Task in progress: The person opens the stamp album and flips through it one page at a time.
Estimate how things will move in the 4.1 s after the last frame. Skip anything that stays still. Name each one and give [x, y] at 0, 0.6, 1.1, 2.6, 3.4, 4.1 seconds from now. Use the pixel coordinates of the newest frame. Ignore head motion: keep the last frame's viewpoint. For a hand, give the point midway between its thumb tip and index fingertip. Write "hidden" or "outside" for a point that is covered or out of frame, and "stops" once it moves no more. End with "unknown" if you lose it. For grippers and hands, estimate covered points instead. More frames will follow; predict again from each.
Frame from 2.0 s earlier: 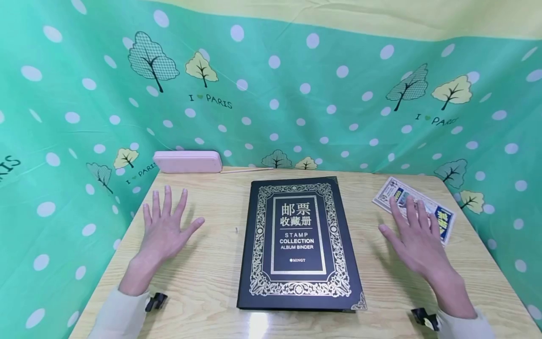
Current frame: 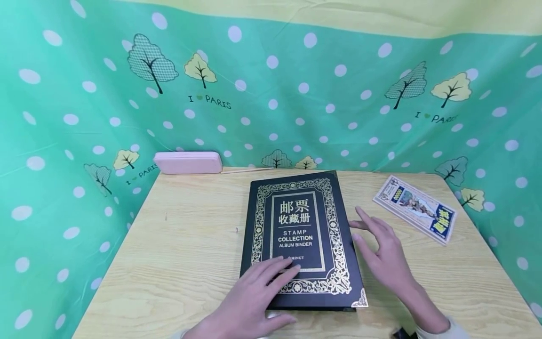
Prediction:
black stamp album binder: [299, 238] [295, 232] [289, 231] [282, 232] [265, 238] [252, 238]
left hand: [296, 296] [333, 281] [348, 288] [320, 279] [208, 229] [138, 212]
right hand: [354, 221] [358, 215] [367, 220] [321, 240] [329, 234] [334, 232]

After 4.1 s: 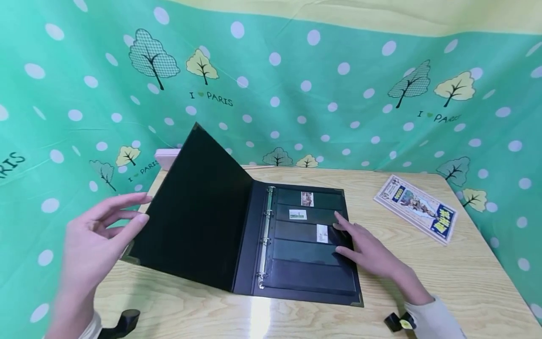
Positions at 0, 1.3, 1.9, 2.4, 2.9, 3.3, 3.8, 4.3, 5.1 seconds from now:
left hand: [139, 208] [186, 248] [216, 245] [223, 244] stops
right hand: [334, 231] [338, 235] [337, 235] [338, 232] [340, 212] [339, 207] [336, 210] [334, 213] [340, 200]

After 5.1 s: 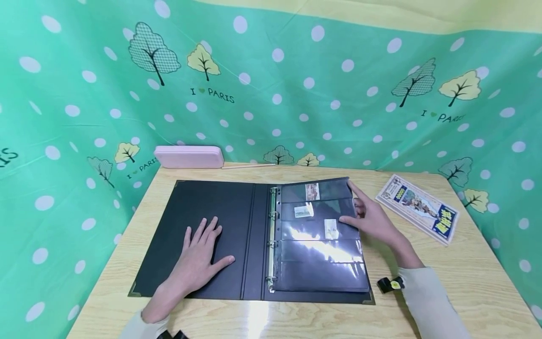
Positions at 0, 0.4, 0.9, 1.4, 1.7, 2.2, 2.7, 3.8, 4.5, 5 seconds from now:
album page with brown and white stamps: [318, 234] [319, 233] [317, 231] [311, 230] [307, 231] [291, 230] [284, 226] [253, 220] [243, 223] [244, 222]
right hand: [342, 199] [347, 192] [343, 196] [335, 202] [332, 206] [330, 206] [325, 211] [351, 190] [342, 199] [334, 216]

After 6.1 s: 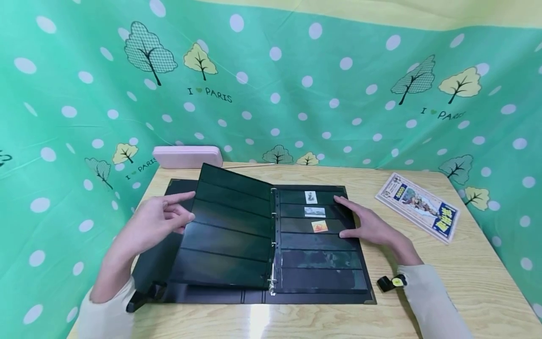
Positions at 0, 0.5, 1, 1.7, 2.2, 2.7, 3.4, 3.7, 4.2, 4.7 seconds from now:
left hand: [191, 207] [181, 219] [188, 226] [200, 218] [202, 217] stops

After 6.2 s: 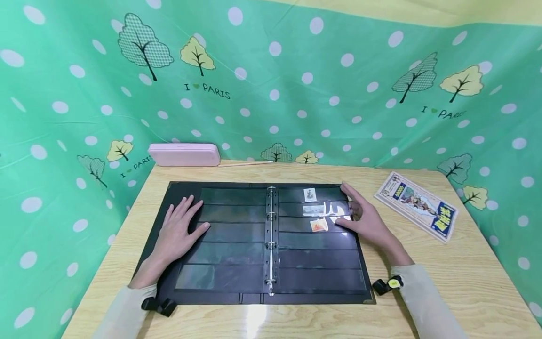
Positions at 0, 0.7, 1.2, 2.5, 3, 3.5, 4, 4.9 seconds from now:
album page with grey and orange stamps: [318, 237] [316, 231] [314, 234] [290, 236] [282, 233] [261, 228] [240, 225] [233, 225]
right hand: [337, 201] [359, 185] [350, 187] [322, 218] [329, 212] [347, 197] [344, 185] [329, 214]

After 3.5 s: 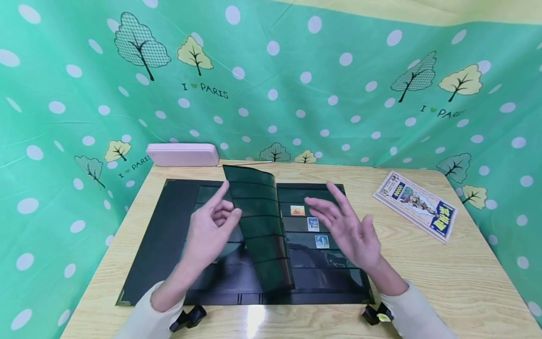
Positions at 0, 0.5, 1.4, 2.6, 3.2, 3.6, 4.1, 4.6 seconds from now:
album page with grey and orange stamps: [259, 229] [238, 226] [231, 226] [223, 239] stops
left hand: [230, 196] [209, 190] [200, 184] [184, 213] [188, 212] [194, 214] stops
right hand: [346, 197] [343, 185] [328, 214] stops

